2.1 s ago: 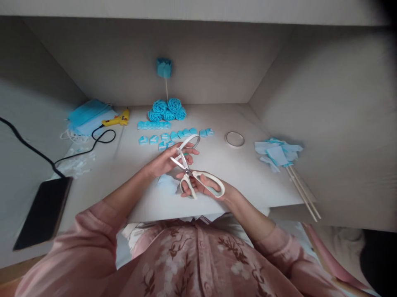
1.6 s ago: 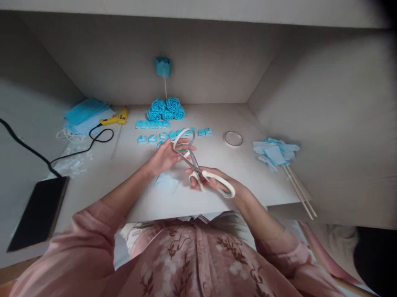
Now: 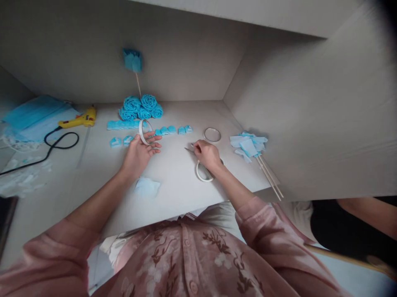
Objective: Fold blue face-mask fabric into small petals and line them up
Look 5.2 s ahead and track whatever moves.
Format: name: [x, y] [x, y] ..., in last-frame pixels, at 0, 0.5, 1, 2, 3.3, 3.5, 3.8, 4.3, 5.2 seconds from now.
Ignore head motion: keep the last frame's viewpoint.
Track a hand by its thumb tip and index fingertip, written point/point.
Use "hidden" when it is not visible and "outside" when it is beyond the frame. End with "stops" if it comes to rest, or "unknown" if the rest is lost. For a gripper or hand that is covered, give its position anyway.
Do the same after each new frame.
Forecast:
white-handled scissors: [201, 163] [200, 163] [200, 163] [201, 160] [201, 160] [201, 160] [201, 160] [201, 160] [189, 183]
white tape roll with green core: [146, 132] [146, 134] [144, 133] [146, 134] [161, 144] [162, 142] [163, 143] [162, 144] [167, 148]
left hand: [139, 132]/[155, 134] [140, 132]/[155, 135] [139, 132]/[154, 135] [142, 133]/[156, 136] [152, 142]/[169, 149] [152, 142]/[168, 148] [153, 143]/[169, 149] [153, 143]/[169, 150] [153, 150]/[175, 154]
right hand: [196, 148]/[194, 147] [198, 148]/[195, 148] [195, 147]/[193, 149] [210, 139]/[209, 140] [214, 138]/[210, 138] [212, 139]/[209, 140] [211, 141]/[208, 143] [215, 148]/[212, 139] [199, 186]/[176, 183]

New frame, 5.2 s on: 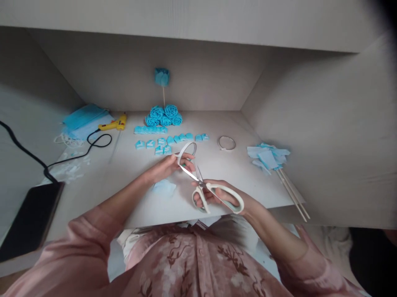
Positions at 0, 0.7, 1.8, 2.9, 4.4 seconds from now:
white-handled scissors: [206, 188] [201, 177] [203, 182] [204, 181] [204, 194]
white tape roll with green core: [187, 153] [196, 158] [191, 152] [195, 163] [193, 172]
left hand: [175, 154]/[194, 159] [186, 169]/[196, 169] [185, 156]/[189, 161] [188, 165]/[187, 176] [189, 174]/[188, 179]
right hand: [217, 191]/[193, 187] [207, 179]/[187, 177] [209, 189]/[192, 182] [210, 177]/[191, 179] [198, 203]/[192, 200]

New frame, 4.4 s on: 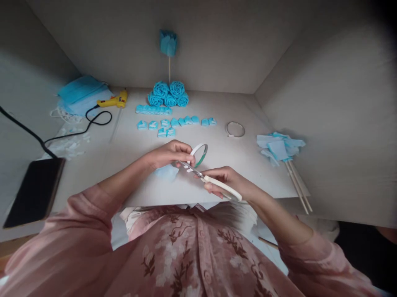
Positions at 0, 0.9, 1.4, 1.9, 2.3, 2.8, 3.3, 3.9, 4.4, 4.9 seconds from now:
white-handled scissors: [208, 179] [218, 166] [215, 167] [214, 165] [217, 168] [208, 178] [187, 208] [212, 155] [209, 161] [209, 161]
white tape roll with green core: [198, 156] [194, 140] [198, 144] [200, 145] [199, 146] [192, 154] [189, 145] [188, 133] [193, 139] [235, 119]
left hand: [194, 158]/[193, 163] [187, 138]/[198, 134] [191, 139]/[202, 143] [194, 143]/[199, 152] [193, 145]/[197, 155] [193, 155]/[191, 160] [187, 142]/[186, 148] [185, 129]/[186, 136] [186, 131]/[185, 141] [183, 130]/[187, 124]
right hand: [202, 188]/[195, 184] [230, 164]/[207, 167] [225, 161]/[203, 168] [224, 157]/[201, 166] [227, 160]/[204, 169] [212, 178]/[195, 183] [187, 213]/[182, 203] [214, 154]/[211, 159] [220, 145]/[214, 147] [231, 129]/[226, 129]

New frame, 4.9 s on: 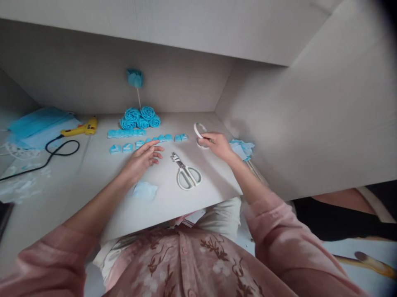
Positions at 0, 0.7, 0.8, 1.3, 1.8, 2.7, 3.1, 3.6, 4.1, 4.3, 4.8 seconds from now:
pale blue mask fabric square: [145, 191] [145, 191] [145, 191] [145, 191] [145, 191] [158, 151] [160, 164] [159, 151] stops
left hand: [156, 148]/[159, 142] [154, 152]/[155, 149] [153, 152]/[154, 151] [149, 152]/[152, 151] [148, 151]/[152, 150] [159, 150]/[161, 152] [163, 161]/[160, 162] [164, 155]/[163, 157] [163, 154]/[164, 157] [161, 152]/[162, 157] [156, 147]/[162, 158]
right hand: [198, 142]/[195, 142] [212, 140]/[207, 135] [209, 146]/[203, 141] [187, 170]/[181, 163] [202, 164]/[197, 160] [167, 149]/[169, 151] [161, 155]/[156, 144] [169, 145]/[166, 134] [171, 152]/[165, 151] [168, 154]/[166, 154] [168, 152]/[169, 153]

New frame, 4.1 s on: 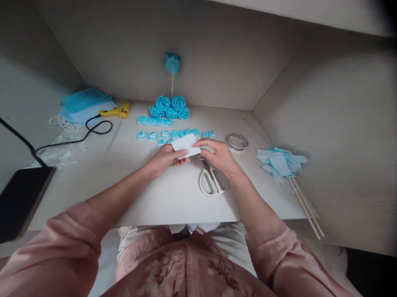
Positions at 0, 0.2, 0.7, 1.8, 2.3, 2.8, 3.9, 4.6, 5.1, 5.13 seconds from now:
pale blue mask fabric square: [186, 146] [185, 146] [186, 146] [191, 142] [186, 142] [187, 140] [192, 147] [189, 155] stops
left hand: [190, 150]/[189, 153] [189, 147]/[187, 153] [184, 141]/[187, 154] [190, 148]/[187, 153] [187, 145]/[183, 152] [187, 147]/[184, 154] stops
right hand: [198, 149]/[192, 146] [196, 151]/[193, 150] [195, 148]/[196, 149] [191, 150]/[191, 131] [193, 152]/[188, 146] [192, 148]/[192, 149] [189, 153]/[187, 137] [195, 150]/[191, 148] stops

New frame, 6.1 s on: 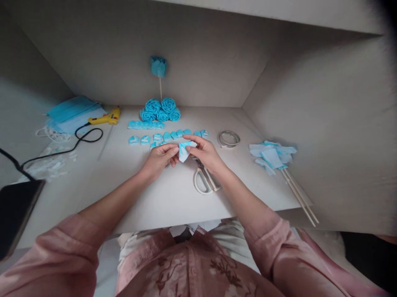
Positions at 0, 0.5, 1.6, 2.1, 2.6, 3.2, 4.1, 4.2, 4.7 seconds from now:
pale blue mask fabric square: [185, 150] [184, 152] [183, 151] [181, 150] [183, 145] [183, 143] [182, 146] [183, 148] [185, 149]
left hand: [181, 149]/[181, 151] [182, 149]/[179, 151] [181, 149]/[179, 151] [179, 148]/[176, 151] [183, 152]/[178, 157] [179, 147]/[178, 152] [179, 147]/[177, 158] [178, 147]/[175, 158] [181, 148]/[179, 156]

